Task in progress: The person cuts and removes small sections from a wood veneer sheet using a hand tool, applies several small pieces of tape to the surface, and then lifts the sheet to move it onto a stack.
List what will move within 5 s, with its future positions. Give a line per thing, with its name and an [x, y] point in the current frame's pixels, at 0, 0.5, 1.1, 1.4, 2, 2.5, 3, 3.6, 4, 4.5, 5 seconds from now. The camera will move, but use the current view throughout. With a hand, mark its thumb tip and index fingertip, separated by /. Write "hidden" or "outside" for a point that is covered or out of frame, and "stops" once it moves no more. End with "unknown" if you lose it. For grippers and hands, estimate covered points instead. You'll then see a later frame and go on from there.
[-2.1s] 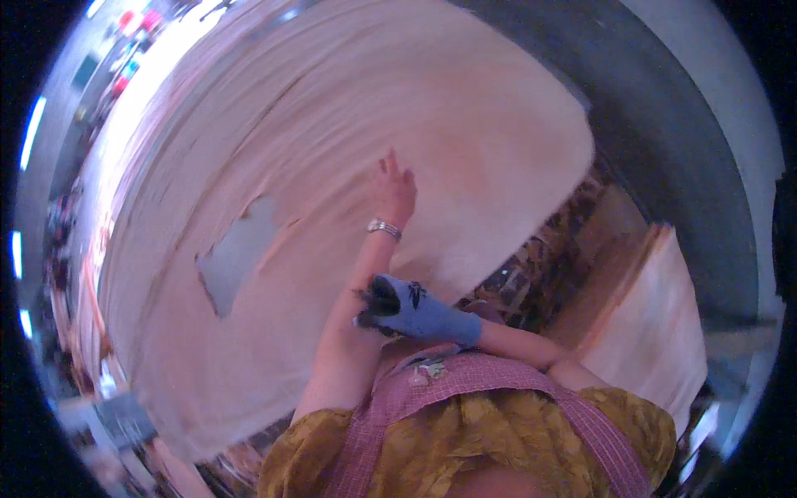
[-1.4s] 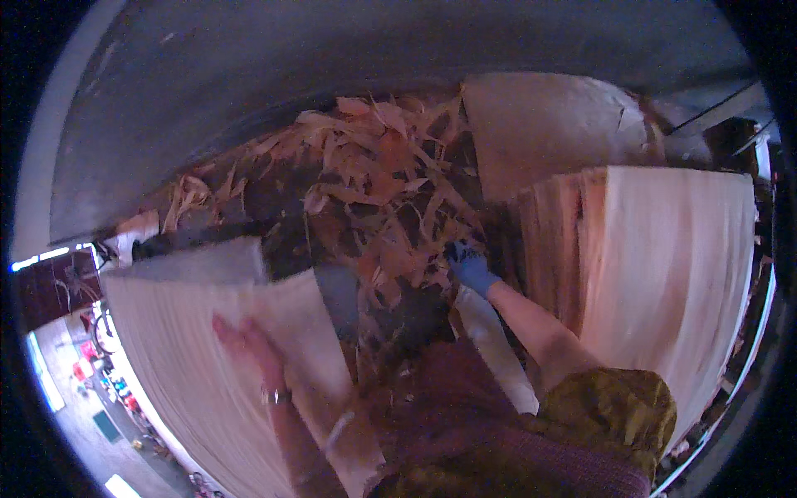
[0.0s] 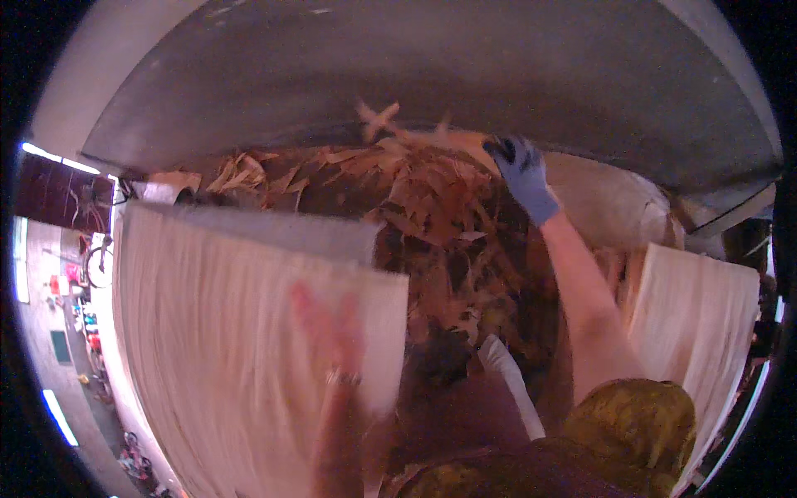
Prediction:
smaller veneer sheet: [536, 168] [166, 146] [187, 422] [243, 466] outside [196, 475] outside outside outside outside outside
small utility knife: hidden hidden [264, 415] [223, 450] hidden hidden [252, 476] [247, 463] [258, 458] [233, 469] [285, 489]
white tape strip: hidden [271, 443] outside outside outside outside outside outside outside outside outside
left hand: [355, 289]/[308, 276] [84, 264]/[97, 235] outside outside outside outside outside outside outside outside outside
right hand: [491, 157]/[496, 143] [182, 461]/[130, 456] [216, 401]/[233, 381] [229, 463]/[217, 441] [223, 466]/[219, 464] [154, 481]/[150, 480] [247, 474]/[242, 473] [250, 464]/[242, 460] [261, 460]/[252, 454] [235, 470]/[231, 467] [283, 487]/[274, 485]

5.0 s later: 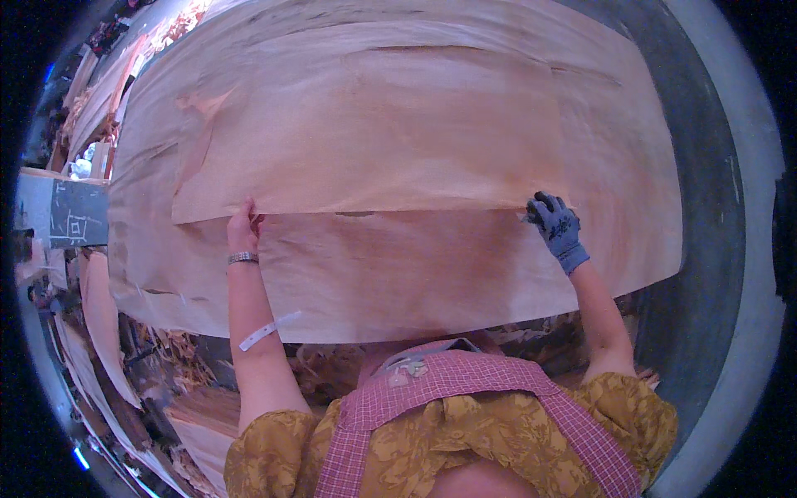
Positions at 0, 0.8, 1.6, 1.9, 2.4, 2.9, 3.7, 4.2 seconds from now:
smaller veneer sheet: [367, 149] [349, 164] stops
small utility knife: [527, 217] [512, 180] [309, 153] [305, 153] [356, 219] [428, 232] [509, 155] [298, 153]
white tape strip: [261, 334] [299, 340] [295, 301] [299, 301] [292, 302] [310, 325] [372, 328] [350, 325]
left hand: [248, 196]/[251, 205] [319, 186]/[294, 169] [295, 169]/[284, 149] [291, 170]/[287, 149] [297, 166]/[288, 147] [348, 186]/[327, 155] [409, 200]/[387, 161] [376, 159]/[347, 142]
right hand: [536, 216]/[535, 202] [510, 193]/[521, 165] [321, 166]/[326, 156] [318, 166]/[321, 153] [369, 233]/[371, 215] [443, 235]/[437, 230] [520, 160]/[517, 154] [313, 146]/[312, 141]

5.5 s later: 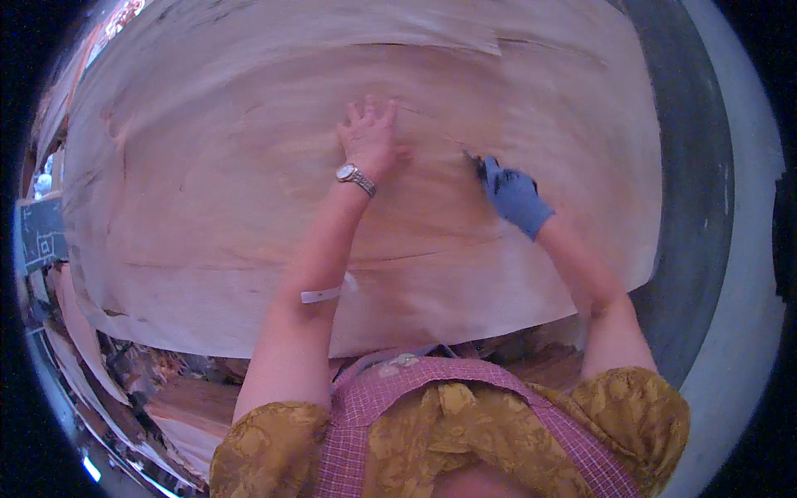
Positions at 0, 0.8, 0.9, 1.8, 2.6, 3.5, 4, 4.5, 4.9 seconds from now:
smaller veneer sheet: [305, 156] [305, 156] [305, 156] [239, 123] [173, 180] [151, 183] stops
small utility knife: [472, 161] [487, 249] [489, 241] [417, 200] [422, 197] [406, 183] [493, 120] [562, 248] [234, 275]
white tape strip: [324, 294] [381, 308] [382, 301] [222, 211] [201, 378] [224, 426] [254, 307] [255, 303] [245, 293]
left hand: [402, 151]/[390, 109] [473, 182]/[476, 151] [472, 183]/[472, 152] [266, 72]/[268, 76] [204, 238]/[185, 217] [195, 288]/[198, 274] [234, 186]/[235, 183] [242, 182]/[243, 181] [236, 180]/[236, 180]
right hand: [489, 180]/[489, 169] [493, 267]/[497, 252] [497, 265]/[501, 255] [428, 205]/[430, 194] [431, 203]/[433, 189] [419, 192]/[421, 179] [468, 138]/[460, 138] [547, 250]/[549, 238] [247, 312]/[226, 287]

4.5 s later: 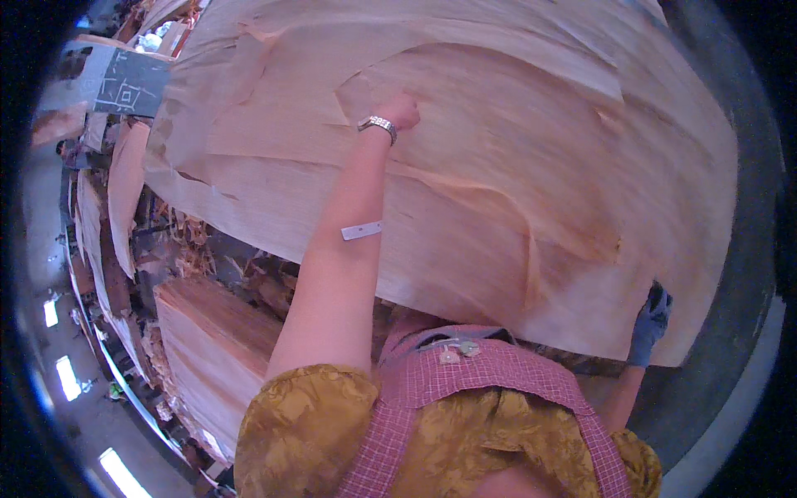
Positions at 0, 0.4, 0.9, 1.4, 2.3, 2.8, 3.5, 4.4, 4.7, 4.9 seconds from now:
small utility knife: [656, 288] [416, 172] [408, 188] [427, 209] [458, 67] [506, 79] [592, 121] [640, 220] [611, 271] [592, 262]
white tape strip: [362, 230] [360, 216] [385, 233] [391, 235] [430, 79] [485, 75] [587, 113] [627, 224] [601, 274] hidden
left hand: [415, 114]/[411, 115] [411, 109]/[406, 110] [412, 111]/[407, 110] [424, 114]/[416, 101] [427, 97]/[423, 73] [429, 100]/[426, 83] [540, 117]/[546, 104] [609, 205]/[622, 186] [585, 264]/[606, 254] [571, 278]/[587, 269]
right hand: [646, 285]/[648, 277] [405, 215]/[399, 180] [401, 235]/[394, 227] [443, 240]/[438, 241] [449, 84]/[451, 93] [498, 87]/[505, 88] [591, 134]/[593, 135] [627, 228]/[623, 232] [597, 276]/[594, 276] [589, 277]/[590, 273]

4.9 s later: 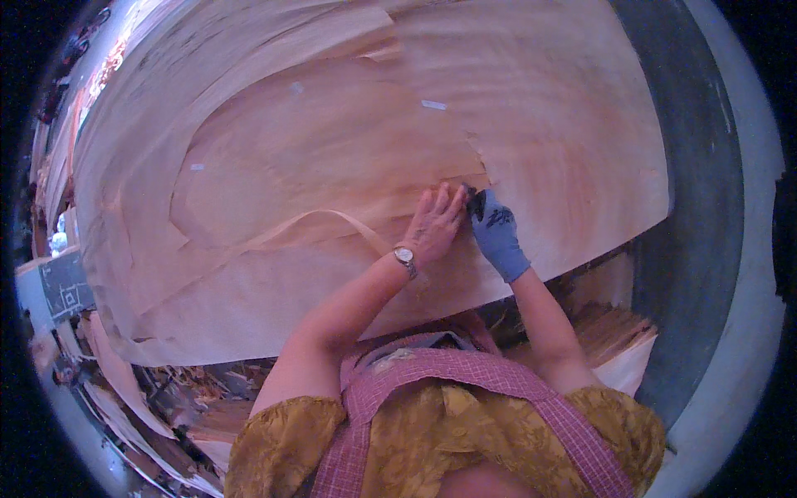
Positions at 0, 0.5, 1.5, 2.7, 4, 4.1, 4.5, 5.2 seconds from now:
large veneer sheet with a hole: [342, 131] [342, 131] [342, 131] [342, 131] [213, 222] [206, 222] [208, 233] [212, 239]
smaller veneer sheet: [152, 187] [152, 187] [152, 187] [152, 187] [163, 233] [160, 237] [163, 241] [168, 255]
small utility knife: [472, 193] [421, 146] [263, 189] hidden hidden hidden hidden hidden
white tape strip: hidden hidden [231, 248] [231, 248] [226, 290] [219, 297] [217, 309] [231, 323]
left hand: [454, 226]/[466, 205] [305, 224]/[301, 207] [251, 272]/[236, 255] [205, 278]/[179, 279] [205, 347]/[213, 345] [199, 351]/[207, 348] [190, 356]/[199, 354] [201, 370]/[210, 365]
right hand: [478, 210]/[478, 204] [415, 172]/[414, 169] [267, 206]/[274, 185] [524, 164]/[529, 147] [354, 355]/[342, 344] [347, 359]/[334, 350] [350, 367]/[333, 359] [365, 374]/[351, 364]

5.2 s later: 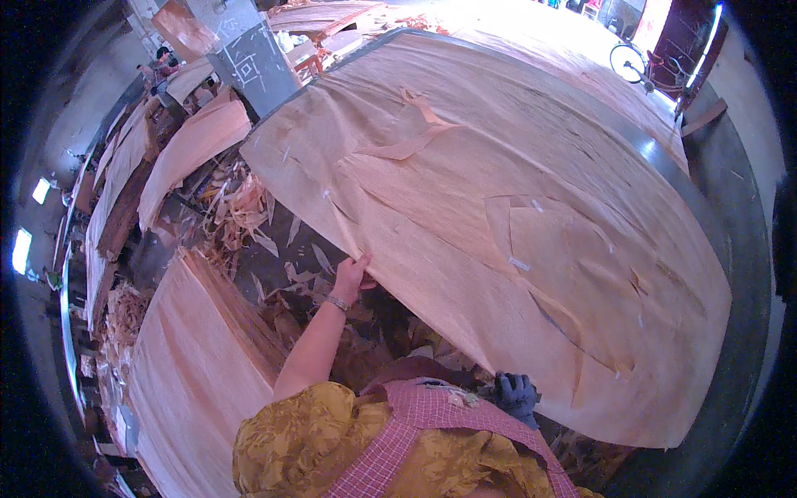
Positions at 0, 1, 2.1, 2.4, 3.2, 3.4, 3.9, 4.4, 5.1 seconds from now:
large veneer sheet with a hole: [511, 218] [475, 220] [392, 154] [386, 159] [422, 176] [444, 186] [501, 200] stops
smaller veneer sheet: [448, 181] [449, 204] [396, 135] [397, 147] [396, 190] [430, 207] [454, 215] [436, 213] [480, 196]
small utility knife: hidden hidden hidden hidden [405, 250] [441, 253] [539, 202] [543, 199] [621, 224]
white tape strip: [519, 264] [513, 297] hidden hidden hidden hidden hidden hidden hidden
left hand: [369, 253]/[370, 261] [313, 217]/[301, 219] [264, 141]/[261, 144] [244, 161]/[241, 160] [324, 183]/[325, 166] [363, 189]/[352, 166] [346, 194]/[349, 190] [371, 155]/[359, 141] [405, 94]/[404, 96]
right hand: [497, 389]/[500, 373] [503, 401]/[504, 394] [402, 284]/[404, 276] [387, 256]/[388, 245] [407, 251]/[426, 238] [444, 253]/[464, 240] [543, 205]/[546, 192] [551, 203]/[555, 195] [620, 232]/[627, 228]

